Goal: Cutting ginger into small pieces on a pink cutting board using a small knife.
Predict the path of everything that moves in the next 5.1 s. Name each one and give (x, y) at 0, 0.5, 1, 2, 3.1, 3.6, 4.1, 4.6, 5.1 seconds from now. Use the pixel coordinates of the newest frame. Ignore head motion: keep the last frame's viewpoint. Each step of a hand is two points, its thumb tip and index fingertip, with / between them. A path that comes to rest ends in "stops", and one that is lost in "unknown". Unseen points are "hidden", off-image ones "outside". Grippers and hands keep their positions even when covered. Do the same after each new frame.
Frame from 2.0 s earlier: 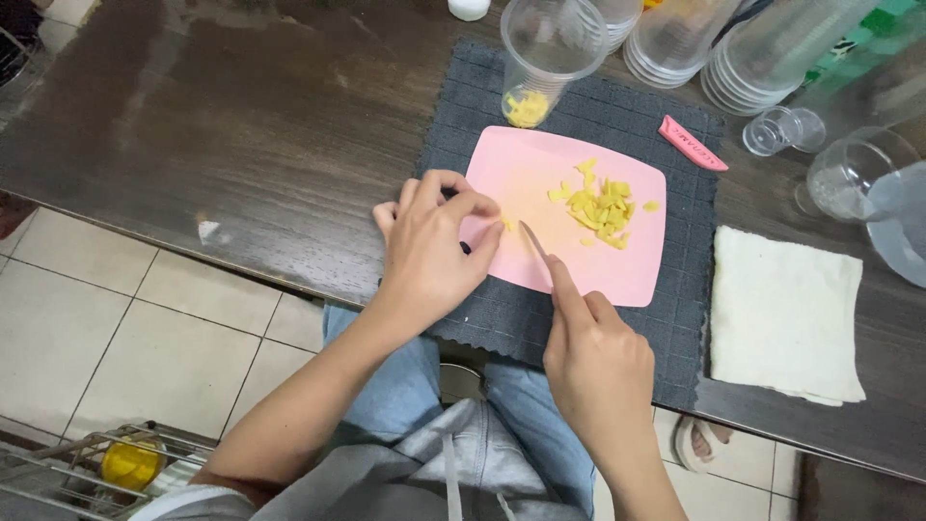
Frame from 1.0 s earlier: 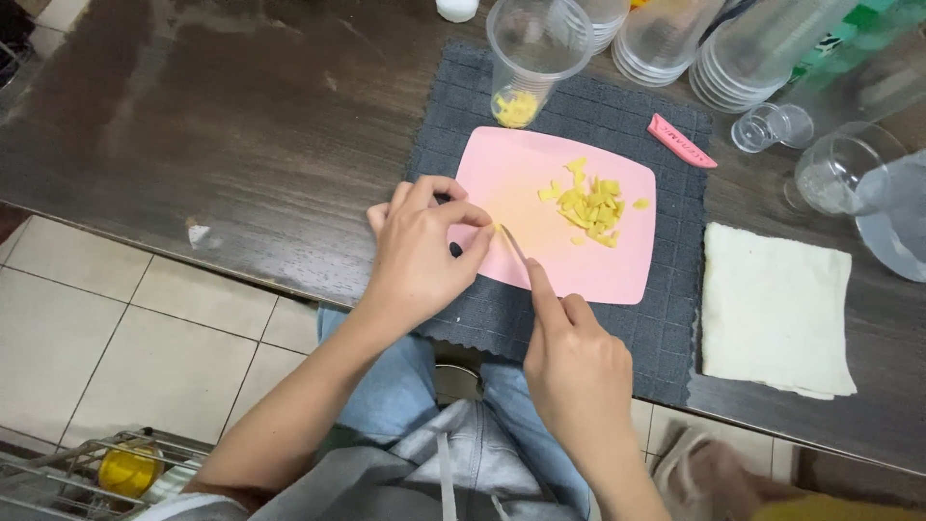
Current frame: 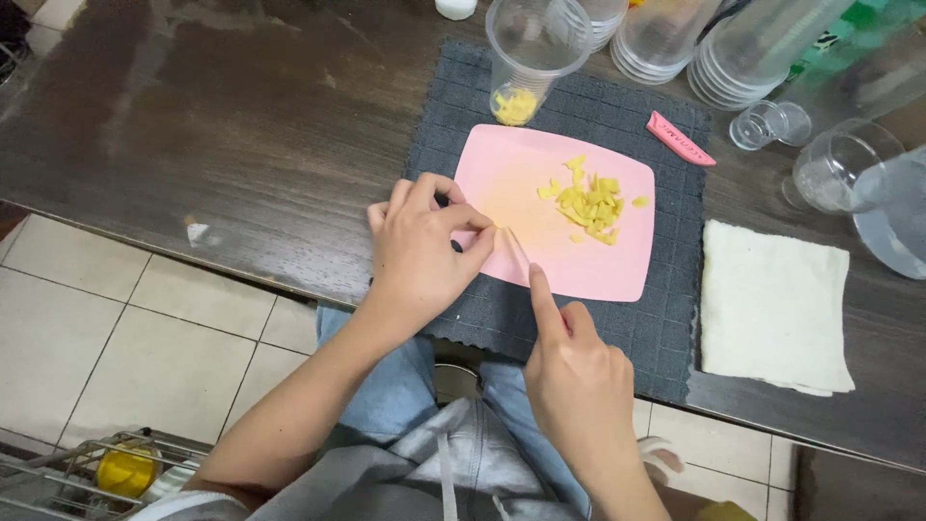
right hand: (554, 342)/(539, 274) (548, 332)/(529, 264) (538, 336)/(522, 265) (549, 331)/(534, 263) (552, 332)/(536, 262) (552, 327)/(536, 260) (544, 333)/(526, 266) (551, 325)/(538, 258) (544, 328)/(528, 264)

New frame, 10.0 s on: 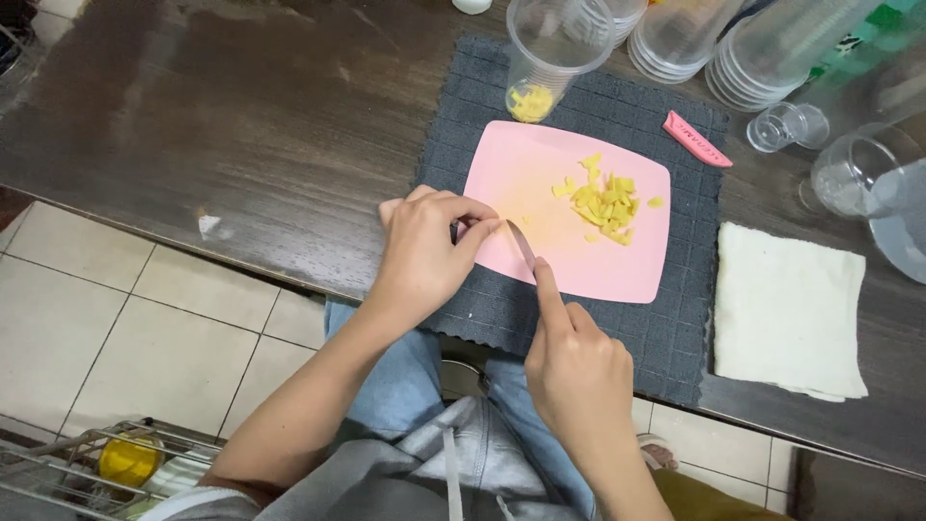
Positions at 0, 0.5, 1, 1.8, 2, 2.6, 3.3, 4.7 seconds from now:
small knife with pink handle: (532, 262) (527, 263) (527, 264) (525, 264) (525, 264) (540, 278) (581, 279) (552, 280)
right hand: (548, 323)/(542, 263) (544, 326)/(535, 263) (543, 321)/(537, 264) (549, 323)/(534, 262) (548, 320)/(534, 261) (559, 324)/(547, 269) (582, 302)/(589, 270) (559, 292)/(559, 269)

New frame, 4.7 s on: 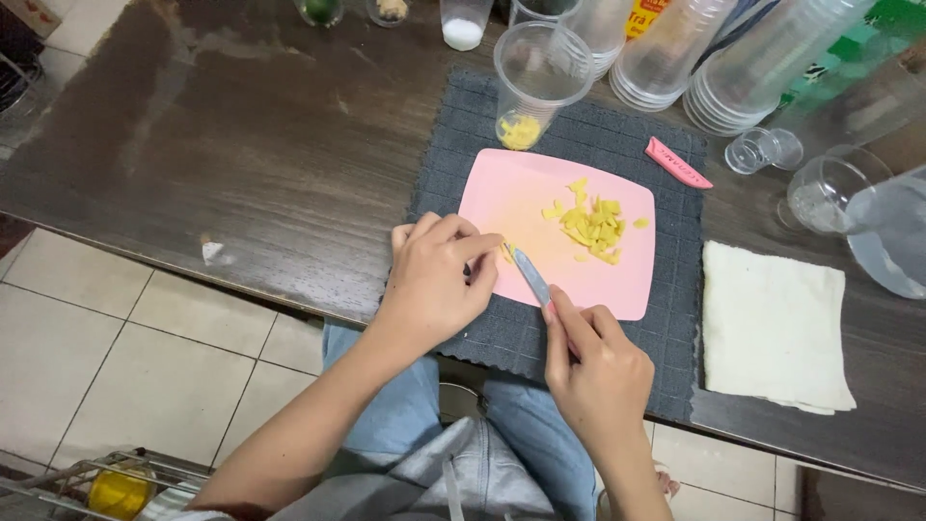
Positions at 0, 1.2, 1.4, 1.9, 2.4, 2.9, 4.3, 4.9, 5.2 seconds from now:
small knife with pink handle: (546, 300) (547, 301) (547, 301) (579, 280) (629, 75) (599, 105) (619, 137) (598, 139) (637, 122)
thin yellow ginger slice: (508, 253) (515, 255) (516, 257) (548, 223) (595, 11) hidden hidden hidden hidden
left hand: (491, 255)/(502, 256) (501, 257)/(503, 259) (500, 253)/(506, 254) (455, 236)/(482, 241) (461, 241)/(470, 264) (485, 229)/(473, 246) (489, 235)/(488, 222) (559, 115)/(534, 18) (562, 117)/(535, 15)
right hand: (553, 311)/(551, 289) (552, 314)/(551, 291) (553, 313)/(551, 292) (587, 299)/(585, 272) (638, 102)/(643, 74) (611, 135)/(604, 108) (648, 161)/(628, 153) (638, 172)/(600, 153) (667, 156)/(640, 138)

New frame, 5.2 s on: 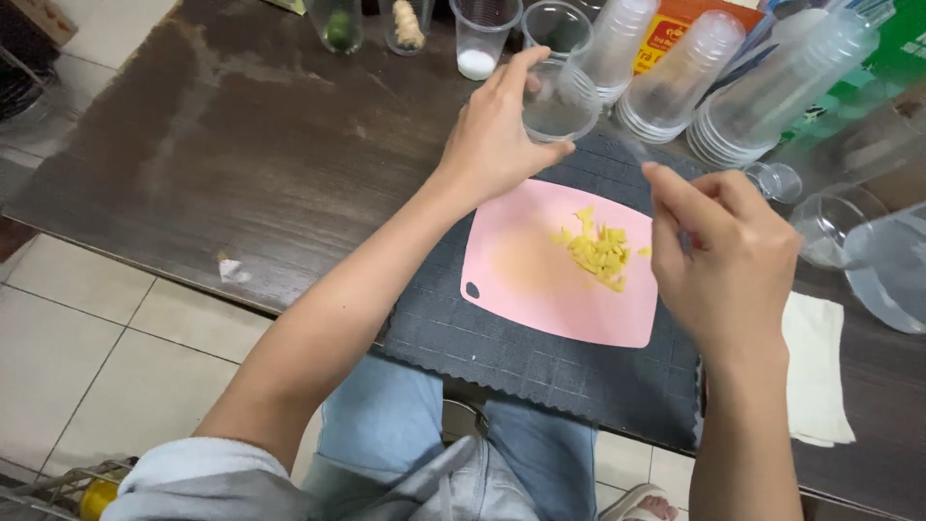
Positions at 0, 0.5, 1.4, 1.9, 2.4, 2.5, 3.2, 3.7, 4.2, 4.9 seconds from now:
small knife with pink handle: (642, 159) (609, 158) (665, 275) (636, 272) (534, 297) (535, 297) (541, 323) (554, 303) (559, 308) (567, 323)
yellow ginger piece: (566, 237) (566, 237) (562, 239) (519, 268) (517, 270) (516, 267) (516, 267) (524, 267) (525, 272) (532, 277)
left hand: (570, 149)/(546, 53) (570, 155)/(546, 51) (550, 250)/(544, 236) (504, 273)/(507, 264) (506, 295)/(509, 273) (507, 298)/(506, 275) (493, 291)/(491, 312) (503, 274)/(502, 278) (507, 260)/(508, 270) (528, 274)/(520, 276)
right hand: (671, 192)/(646, 174) (627, 201)/(613, 167) (659, 289)/(677, 259) (634, 291)/(641, 259) (553, 348)/(540, 295) (552, 350)/(541, 296) (560, 389)/(550, 326) (569, 353)/(560, 302) (572, 353)/(564, 305) (580, 364)/(570, 320)

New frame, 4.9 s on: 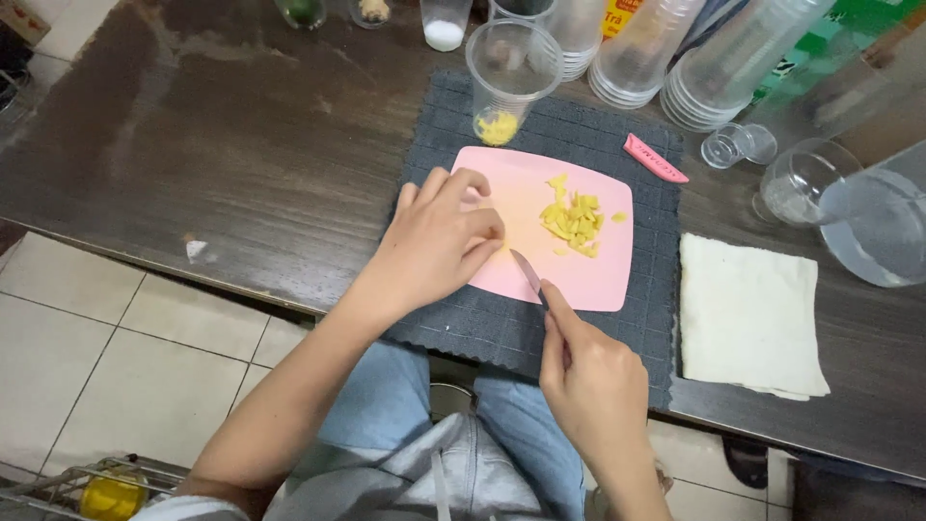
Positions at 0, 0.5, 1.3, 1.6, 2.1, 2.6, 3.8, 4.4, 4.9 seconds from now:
small knife with pink handle: (540, 289) (524, 275) (506, 270) (507, 270) (519, 280) (511, 275) (511, 274) (521, 279) (512, 274)
left hand: (498, 241)/(490, 245) (482, 242)/(479, 253) (484, 244)/(479, 255) (487, 244)/(473, 258) (482, 246)/(473, 262) (484, 246)/(475, 260) (484, 244)/(465, 271) stops
right hand: (553, 330)/(543, 286) (537, 318)/(530, 273) (528, 333)/(513, 274) (528, 333)/(513, 276) (537, 337)/(526, 283) (528, 335)/(516, 277) (529, 328)/(518, 275) (545, 335)/(529, 283) (536, 330)/(521, 277)

